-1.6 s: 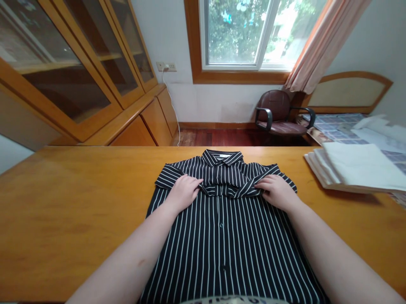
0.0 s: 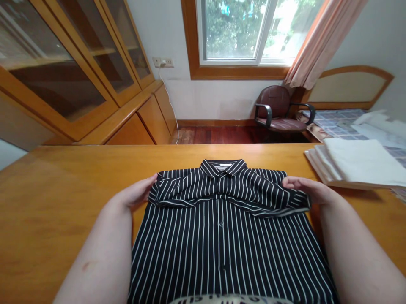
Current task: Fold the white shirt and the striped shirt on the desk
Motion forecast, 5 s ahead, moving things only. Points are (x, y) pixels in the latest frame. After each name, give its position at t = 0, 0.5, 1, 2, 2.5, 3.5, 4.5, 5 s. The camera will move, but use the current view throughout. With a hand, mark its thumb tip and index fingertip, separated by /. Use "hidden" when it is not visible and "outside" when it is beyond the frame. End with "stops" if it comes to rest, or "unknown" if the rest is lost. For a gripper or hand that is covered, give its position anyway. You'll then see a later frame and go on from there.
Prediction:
black shirt with white stripes: (226, 232) (225, 233) (226, 233) (223, 216) (223, 215) (222, 218) stops
left hand: (162, 177)/(166, 183) (170, 178)/(172, 182) (166, 185)/(166, 195) (184, 167)/(180, 159) (194, 172)/(189, 160) (207, 171)/(205, 158) (156, 178)/(153, 182) (161, 184)/(157, 194)
right hand: (294, 180)/(286, 185) (280, 189)/(276, 185) unknown

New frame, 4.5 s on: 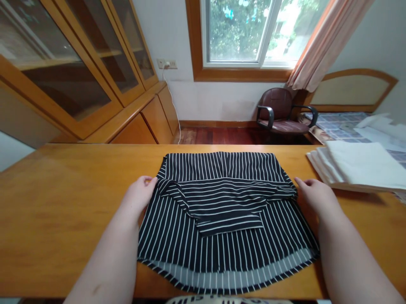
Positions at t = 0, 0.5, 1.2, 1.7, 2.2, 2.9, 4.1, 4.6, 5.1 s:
left hand: (159, 177)/(156, 180) (164, 182)/(160, 192) (162, 186)/(162, 177) (156, 183)/(153, 182) (181, 191)/(178, 175) (165, 160)/(167, 158) (165, 158)/(165, 159) (167, 162)/(167, 151) (165, 160)/(163, 150)
right hand: (293, 177)/(297, 189) (287, 188)/(291, 191) (282, 185)/(285, 187) (286, 182)/(291, 187) (288, 197)/(288, 183) (273, 188)/(273, 178) stops

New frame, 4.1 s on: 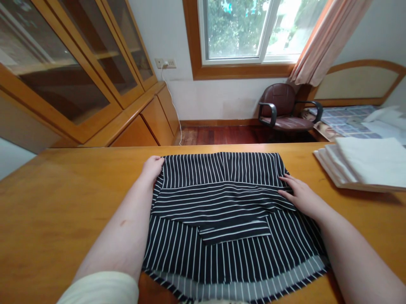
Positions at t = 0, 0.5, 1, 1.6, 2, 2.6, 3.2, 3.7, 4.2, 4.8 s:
left hand: (166, 160)/(166, 161) (168, 164)/(167, 153) (166, 163)/(163, 152) (169, 163)/(165, 157) (170, 164)/(168, 157) (167, 165)/(168, 155) (173, 163)/(172, 154) (209, 181)/(207, 166) (226, 236)/(237, 223) (199, 190)/(196, 173)

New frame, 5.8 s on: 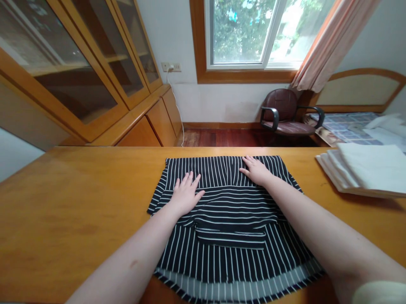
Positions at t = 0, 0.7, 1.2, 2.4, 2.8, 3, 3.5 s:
left hand: (204, 190)/(199, 175) (245, 174)/(241, 160) (210, 162)/(206, 153) (174, 159)/(172, 158) (174, 158)/(173, 160) (170, 155)/(168, 155) (189, 198)/(191, 183)
right hand: (240, 168)/(243, 158) (256, 165)/(260, 156) (255, 165)/(260, 156) (274, 161)/(280, 154) (272, 160)/(275, 159) (282, 157)/(285, 154) (269, 199)/(265, 193)

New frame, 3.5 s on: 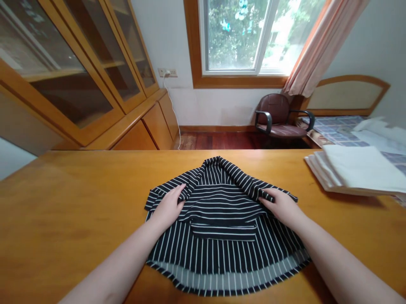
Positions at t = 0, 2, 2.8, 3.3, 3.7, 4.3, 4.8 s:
black shirt with white stripes: (224, 225) (227, 202) (225, 207) (223, 203) (222, 197) (222, 198) (223, 201)
left hand: (183, 200)/(185, 185) (161, 172)/(162, 173) (171, 182)/(172, 197) (201, 193)/(198, 177) (246, 262)/(245, 235) (243, 257)/(235, 221) (235, 242)/(236, 231)
right hand: (259, 199)/(256, 193) (293, 175)/(288, 176) (281, 192)/(283, 206) (255, 201)/(254, 184) (238, 219)/(229, 207) (241, 209)/(234, 204) (242, 220)/(237, 218)

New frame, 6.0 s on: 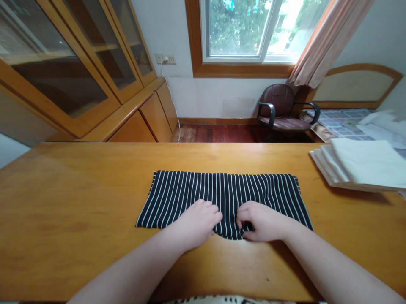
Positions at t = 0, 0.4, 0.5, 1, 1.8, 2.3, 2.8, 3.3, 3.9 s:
black shirt with white stripes: (225, 203) (225, 209) (225, 209) (225, 209) (221, 180) (225, 178) stops
left hand: (214, 230)/(218, 225) (217, 246)/(210, 242) (220, 227)/(212, 227) (220, 206)/(218, 181) (193, 172)/(185, 159) (194, 168)/(187, 156) (243, 170)/(236, 157) (195, 168)/(187, 158) (172, 169)/(159, 163)
right hand: (247, 236)/(242, 232) (245, 248)/(249, 243) (241, 238)/(249, 238) (233, 203)/(233, 183) (247, 164)/(253, 154) (227, 176)/(231, 163) (263, 171)/(272, 161) (263, 171)/(272, 161) (256, 167)/(269, 158)

